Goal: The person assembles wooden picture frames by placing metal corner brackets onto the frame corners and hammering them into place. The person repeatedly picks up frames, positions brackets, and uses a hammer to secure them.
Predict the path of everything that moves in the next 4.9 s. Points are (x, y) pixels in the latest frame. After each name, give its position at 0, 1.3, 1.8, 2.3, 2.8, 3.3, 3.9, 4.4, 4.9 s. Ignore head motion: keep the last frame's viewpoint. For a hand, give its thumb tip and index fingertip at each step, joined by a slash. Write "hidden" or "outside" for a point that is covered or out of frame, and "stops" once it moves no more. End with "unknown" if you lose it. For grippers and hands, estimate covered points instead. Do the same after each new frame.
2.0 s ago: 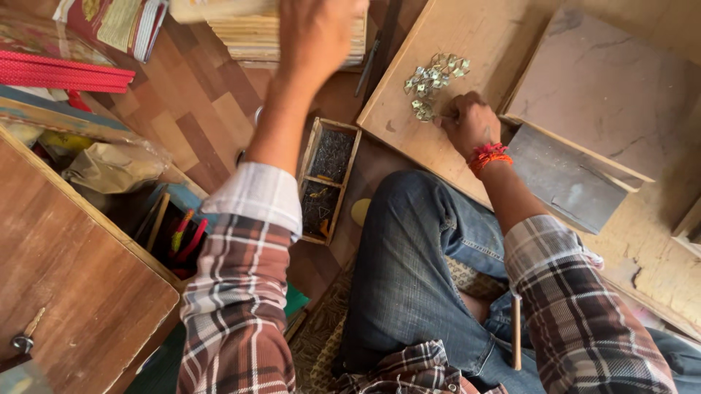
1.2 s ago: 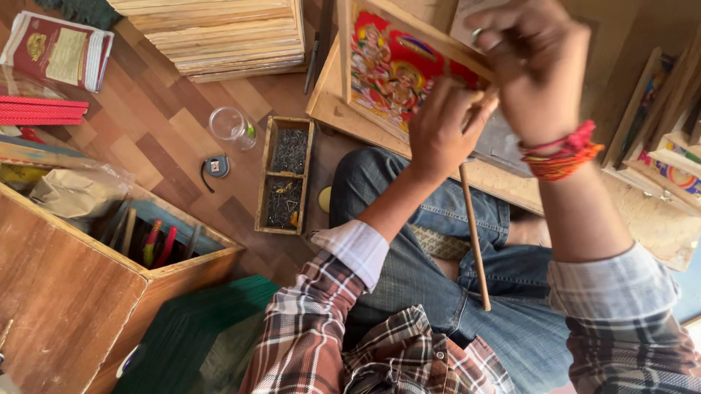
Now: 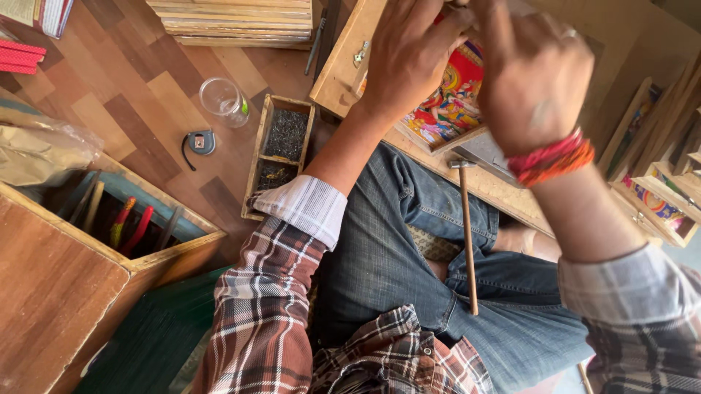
wooden-handled hammer: (468, 235) (468, 235) (468, 235) (537, 226) (583, 185) (593, 194) (594, 217) (543, 203) (474, 245)
wooden framed deity picture: (449, 88) (565, 54) (525, 110) (524, 119) (516, 117) (516, 118) (512, 121) (513, 118) (517, 110)
left hand: (460, 32)/(464, 16) (298, 131)/(297, 126) (408, 110)/(409, 104) (509, 146)/(509, 142) (503, 143)/(503, 140) (503, 150)/(512, 130) (495, 146)/(511, 129) (489, 145)/(511, 130) (466, 130)/(460, 104)
right hand: (494, 41)/(484, 4) (628, 100)/(632, 93) (526, 164)/(525, 158) (494, 278)/(512, 252) (537, 244)/(549, 223) (546, 250)/(560, 234) (539, 251)/(556, 234) (510, 259)/(522, 233) (520, 192)/(557, 172)

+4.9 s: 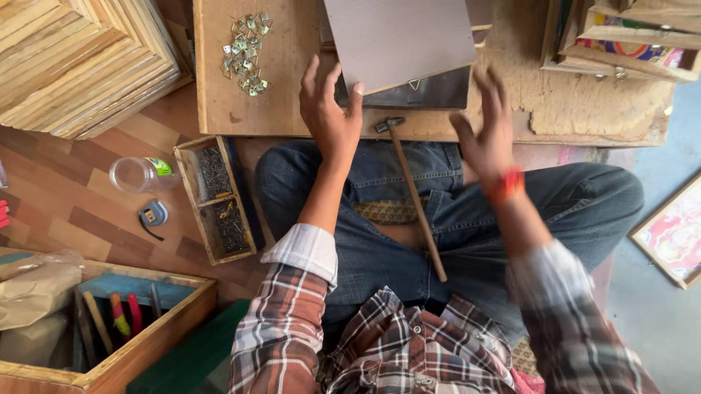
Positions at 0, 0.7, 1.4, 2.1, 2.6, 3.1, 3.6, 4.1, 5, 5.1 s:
wooden framed deity picture: (400, 35) outside hidden hidden hidden hidden hidden hidden hidden hidden
wooden framed deity picture: hidden outside outside outside (89, 52) (212, 70) (208, 101) (207, 100) (231, 99) (225, 102)
small metal hanger bracket: hidden hidden hidden hidden (343, 14) outside (316, 36) (311, 42) (280, 6) hidden
left hand: (361, 85)/(338, 63) (323, 83)/(287, 12) (57, 33)/outside (135, 44)/(98, 34) (289, 51)/(252, 62) (379, 31)/(359, 40) (291, 42)/(287, 48) (293, 55)/(296, 55) (259, 23)/(250, 11) (259, 24)/(249, 9)
right hand: (448, 120)/(472, 81) (579, 11)/outside (354, 57)/(346, 45) (295, 67)/(285, 59) (346, 14)/(336, 4) outside (316, 30)/(334, 18) (314, 34)/(323, 10) outside outside

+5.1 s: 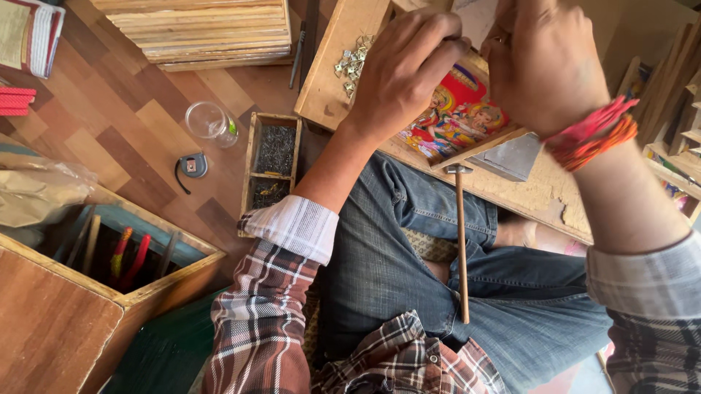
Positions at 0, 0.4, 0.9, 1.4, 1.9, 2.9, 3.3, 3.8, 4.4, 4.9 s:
wooden-handled hammer: (462, 243) (462, 243) (462, 243) (462, 243) (462, 243) (462, 243) (558, 201) (547, 183) (562, 209) (525, 210)
wooden framed deity picture: (451, 104) (441, 109) (432, 91) (434, 97) (490, 61) (508, 100) (496, 112) (495, 111) (493, 116) (494, 110)
left hand: (452, 58)/(459, 45) (457, 51)/(464, 33) (290, 124)/(286, 117) (288, 147)/(286, 136) (285, 145)/(284, 140) (497, 132)/(502, 129) (485, 144)/(484, 139) (484, 142)/(483, 139) (464, 133)/(495, 110) (467, 130)/(500, 105)
right hand: (497, 40)/(508, 11) (473, 88)/(488, 27) (489, 82)/(490, 62) (486, 88)/(475, 54) (581, 67)/(590, 32) (467, 243)/(489, 209) (525, 264)/(545, 239) (535, 244)/(545, 217) (536, 248)/(548, 225) (500, 262)/(510, 236)

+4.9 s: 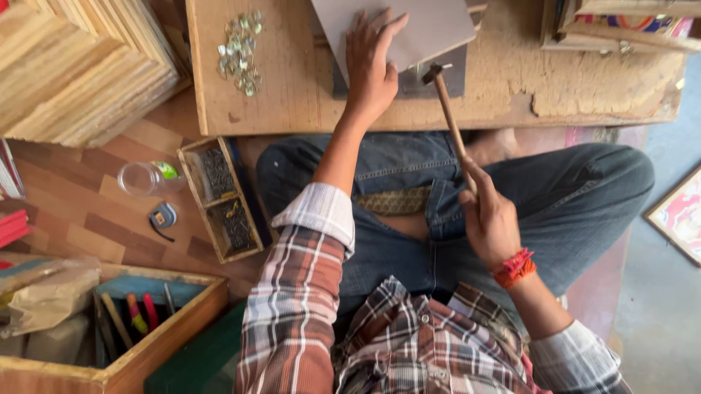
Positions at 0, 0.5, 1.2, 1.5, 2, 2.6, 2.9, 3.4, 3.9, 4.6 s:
wooden-handled hammer: (455, 131) (420, 188) stops
wooden framed deity picture: (396, 24) (384, 12) outside outside hidden hidden hidden hidden hidden hidden
wooden framed deity picture: hidden outside outside outside outside outside outside (233, 104) (226, 106) (239, 96)
small metal hanger bracket: hidden hidden hidden hidden hidden hidden outside (283, 22) (261, 22) (263, 15)
left hand: (388, 58)/(402, 14) (351, 71)/(329, 58) (299, 85)/(267, 31) (170, 58)/(124, 23) (71, 50)/(16, 19) (118, 42)/(94, 25) (210, 29)/(174, 22) (384, 57)/(362, 55) (227, 60)/(216, 29) (254, 47)/(247, 17)
right hand: (464, 191)/(464, 159) (445, 79)/(460, 38) (510, 8)/(489, 5) outside (370, 39)/(359, 27) (269, 68)/(273, 62) outside (278, 7)/outside (262, 13)/(249, 4) (266, 11)/(258, 13)

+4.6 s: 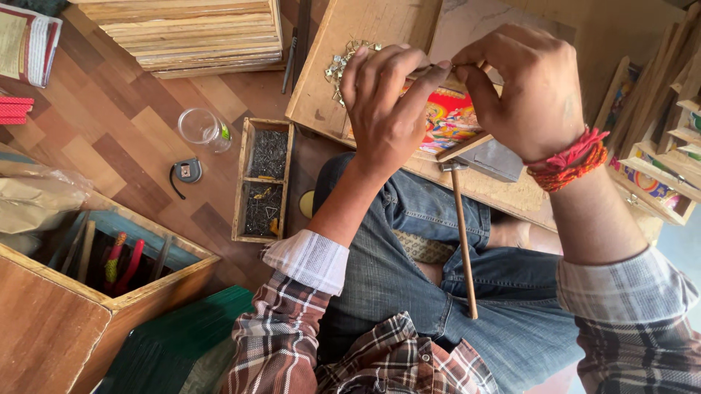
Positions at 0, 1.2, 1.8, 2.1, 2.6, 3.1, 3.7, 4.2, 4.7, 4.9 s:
wooden-handled hammer: (463, 239) (463, 239) (463, 239) (463, 239) (463, 239) (470, 235) (553, 199) (541, 194) (588, 205) (538, 187)
wooden framed deity picture: (433, 115) (422, 106) (472, 83) (506, 70) (489, 108) (486, 118) (477, 120) (477, 121) stops
small metal hanger bracket: (452, 68) hidden hidden hidden (486, 153) stops
left hand: (422, 83)/(445, 63) (323, 110)/(313, 87) (277, 160)/(276, 150) (274, 154)/(271, 151) (264, 155)/(265, 151) (331, 118)/(334, 108) (477, 148)/(473, 141) (476, 147)/(473, 142) (462, 142)/(489, 117) (462, 140)/(489, 114)
right hand: (469, 68)/(466, 67) (489, 90)/(477, 64) (590, 70)/(589, 50) (577, 111)/(579, 101) (505, 153)/(515, 120) (451, 269)/(466, 238) (529, 265)/(543, 238) (523, 257)/(529, 232) (535, 259)/(551, 242) (522, 261)/(532, 237)

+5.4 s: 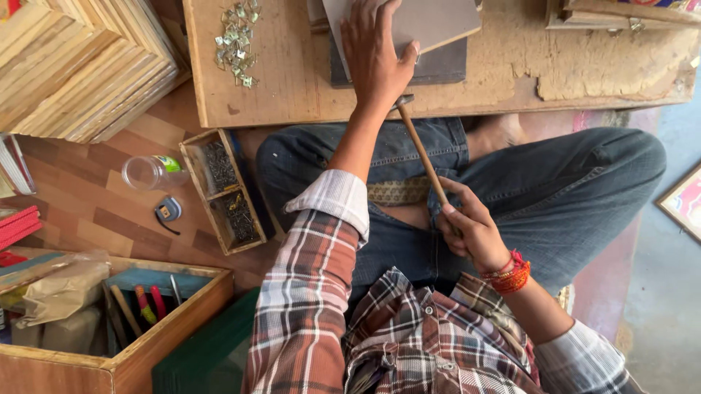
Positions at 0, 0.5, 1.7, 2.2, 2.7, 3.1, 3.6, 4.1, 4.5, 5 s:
wooden-handled hammer: (427, 162) (407, 184) stops
wooden framed deity picture: (405, 22) outside hidden hidden hidden hidden hidden hidden hidden hidden
wooden framed deity picture: outside outside outside outside (49, 64) (195, 53) (243, 75) (241, 72) (236, 82) (236, 67)
left hand: (413, 45)/outside (360, 60)/(329, 39) (72, 26)/outside (56, 51)/(6, 21) (171, 39)/(145, 29) (316, 30)/(288, 38) (263, 51)/(247, 24) (244, 33)/(228, 21) (237, 27)/(220, 13) (204, 99)/(180, 89)
right hand: (447, 209)/(439, 182) (454, 60)/(464, 27) (450, 6)/(440, 1) (277, 58)/(264, 50) (278, 59)/(277, 56) outside outside outside (263, 28)/(223, 4) (312, 1)/outside

